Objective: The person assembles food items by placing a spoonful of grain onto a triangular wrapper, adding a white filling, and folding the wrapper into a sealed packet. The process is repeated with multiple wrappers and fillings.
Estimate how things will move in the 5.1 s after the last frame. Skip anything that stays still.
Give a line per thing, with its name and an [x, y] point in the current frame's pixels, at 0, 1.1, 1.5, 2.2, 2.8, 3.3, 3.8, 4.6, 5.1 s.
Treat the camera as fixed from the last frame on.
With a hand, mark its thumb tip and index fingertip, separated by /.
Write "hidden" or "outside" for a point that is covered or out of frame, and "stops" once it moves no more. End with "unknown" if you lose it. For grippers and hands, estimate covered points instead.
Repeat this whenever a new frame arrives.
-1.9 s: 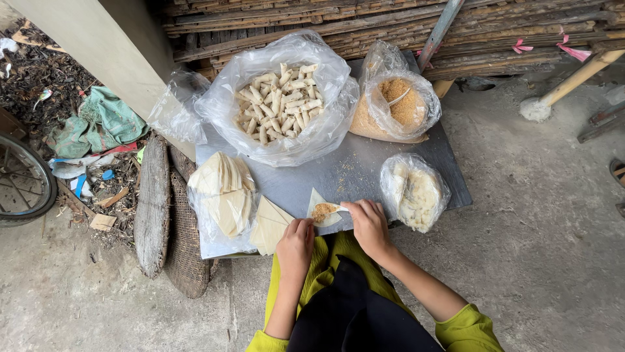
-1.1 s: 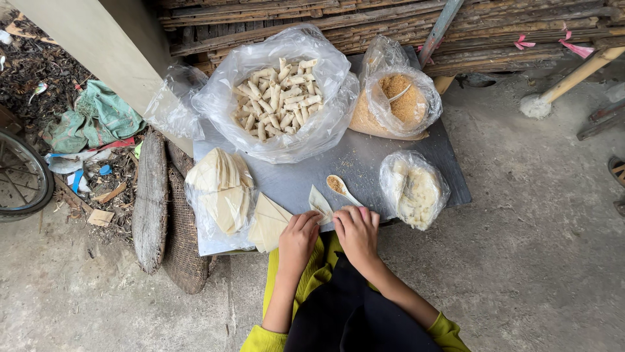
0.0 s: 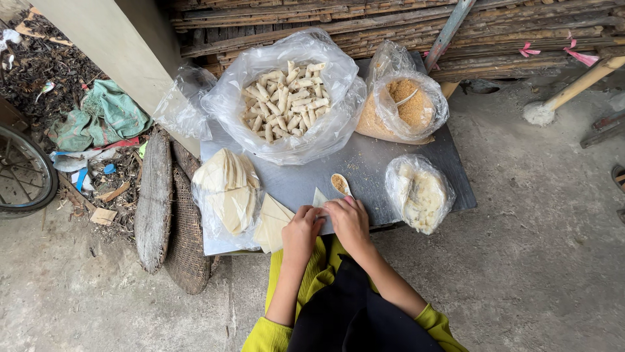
white plastic soup spoon: [342, 186] [342, 186] [342, 186] [342, 186] [342, 186] [342, 186] [342, 186] [345, 190] [360, 192]
triangular wrapper with grain filling: [319, 201] [319, 198] [319, 197] [320, 201] [320, 201] [331, 192] [327, 207] [353, 166] [353, 166]
left hand: [322, 219]/[318, 212] [317, 209]/[316, 201] [312, 214]/[318, 201] [318, 209]/[318, 203] [315, 206]/[318, 195] [319, 198]/[323, 183] [308, 217]/[299, 198] [286, 241]/[278, 229] [276, 236]/[274, 228]
right hand: [330, 208]/[327, 204] [326, 207]/[324, 205] [326, 207]/[323, 202] [327, 208]/[325, 202] [323, 208]/[324, 199] [336, 210]/[339, 195] [332, 207]/[331, 205] [358, 206]/[363, 193] [373, 211]/[383, 188]

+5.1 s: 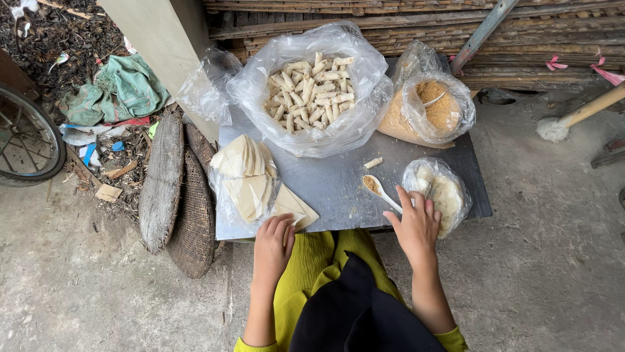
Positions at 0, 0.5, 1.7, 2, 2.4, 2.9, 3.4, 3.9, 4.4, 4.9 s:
thin triangular wrapper: hidden hidden hidden [302, 231] [317, 222] [314, 238] [328, 222] [324, 173] stops
thin triangular wrapper: hidden hidden hidden hidden hidden hidden [301, 242] [284, 250] [289, 249] [315, 210]
left hand: [292, 228]/[290, 220] [285, 228]/[284, 221] [297, 234]/[294, 225] [299, 232]/[302, 228] [311, 240]/[308, 234] [319, 251]/[313, 243] [292, 247]/[294, 242] [277, 252]/[281, 241] [290, 254]/[287, 249] [312, 214]/[307, 206]
right hand: [389, 211]/[401, 189] [382, 163]/[386, 157] [314, 247]/[313, 243] [308, 242]/[307, 230] [317, 236]/[316, 233] [316, 246]/[313, 246] [339, 210]/[337, 214] [336, 187]/[334, 183] [334, 207]/[333, 188] [327, 206]/[326, 200]

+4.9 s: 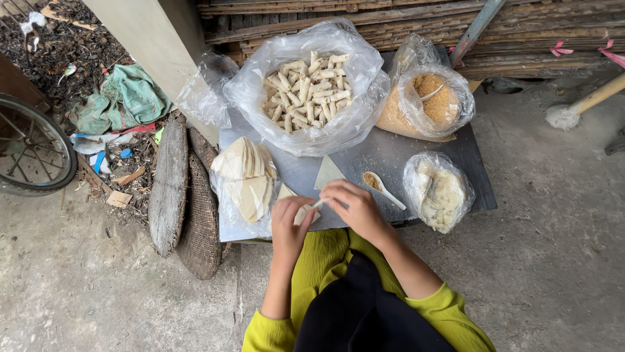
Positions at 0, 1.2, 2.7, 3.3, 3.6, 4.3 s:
thin triangular wrapper: [312, 207] [326, 188] stops
thin triangular wrapper: hidden hidden [332, 227] [322, 207] [326, 204] [329, 202]
left hand: [313, 212]/[307, 205] [292, 232]/[287, 217] [273, 221]/[266, 208] [277, 227]/[281, 215] [280, 228]/[282, 215] [279, 235]/[282, 218]
right hand: [327, 203]/[326, 197] [359, 205]/[352, 198] [338, 217]/[335, 210] [328, 210]/[328, 198] [334, 208]/[334, 195] [337, 212]/[336, 200]

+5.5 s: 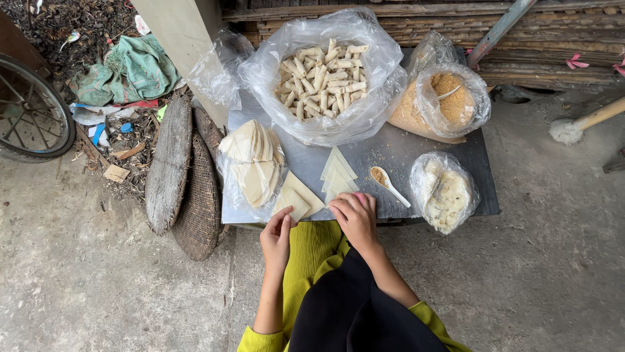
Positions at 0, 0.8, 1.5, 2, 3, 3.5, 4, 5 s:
thin triangular wrapper: hidden [314, 189] [339, 204] [346, 211] stops
plastic bag of white paste: [444, 192] [444, 192] [444, 192] [444, 192] [440, 184] [438, 186] [436, 176] [443, 181]
left hand: [290, 216]/[292, 207] [290, 216]/[290, 207] [321, 225]/[322, 209] [336, 224]/[337, 215] [340, 217]/[336, 198] [339, 218]/[336, 200] [404, 175]/[427, 160] [331, 239]/[335, 219]
right hand: [331, 208]/[333, 204] [328, 175]/[326, 174] [356, 213]/[354, 208] [369, 220]/[369, 209] [443, 205]/[427, 191] [442, 187]/[429, 182] [438, 179]/[424, 169] [429, 192]/[403, 176]

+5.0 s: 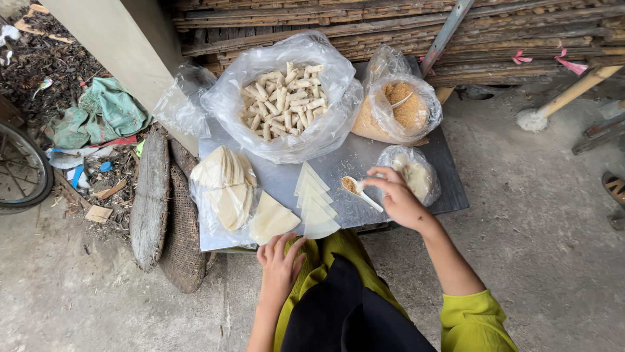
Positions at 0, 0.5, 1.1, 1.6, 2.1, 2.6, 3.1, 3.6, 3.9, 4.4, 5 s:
left hand: [303, 255]/[304, 235] [308, 246]/[308, 240] [315, 228]/[293, 206] [314, 228]/[291, 207] [313, 229]/[290, 207] [305, 216]/[294, 197] [298, 215]/[294, 197] [302, 220]/[291, 196] stops
right hand: [389, 197]/[363, 186] [360, 230]/[334, 215] [326, 226]/[309, 208] [339, 194]/[311, 179] [327, 212]/[303, 198] [326, 198]/[300, 184] [334, 182]/[311, 167] [336, 201]/[303, 191] [343, 191]/[306, 184] [328, 192]/[297, 183] [343, 195]/[332, 166]

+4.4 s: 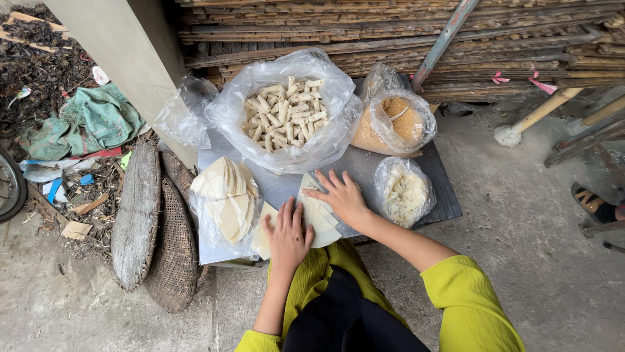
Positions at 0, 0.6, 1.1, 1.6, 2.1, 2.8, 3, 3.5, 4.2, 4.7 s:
white plastic soup spoon: [360, 202] [360, 202] [360, 202] [360, 202] [360, 202] [360, 200] [357, 192] [410, 133] [407, 129] [364, 181]
left hand: [310, 225]/[297, 203] [308, 223]/[296, 202] [311, 224]/[294, 203] [310, 222]/[294, 202] [314, 250]/[309, 233] [310, 255]/[310, 242] [310, 254]/[310, 242] [313, 247]/[313, 241] stops
right hand: [333, 197]/[302, 188] [350, 200]/[339, 172] [389, 235]/[409, 204] [382, 241]/[400, 213] [400, 250]/[403, 238] [376, 208]/[374, 203] [375, 197]/[372, 193] [427, 131]/[418, 126] [428, 131]/[418, 129] [387, 188]/[379, 184]

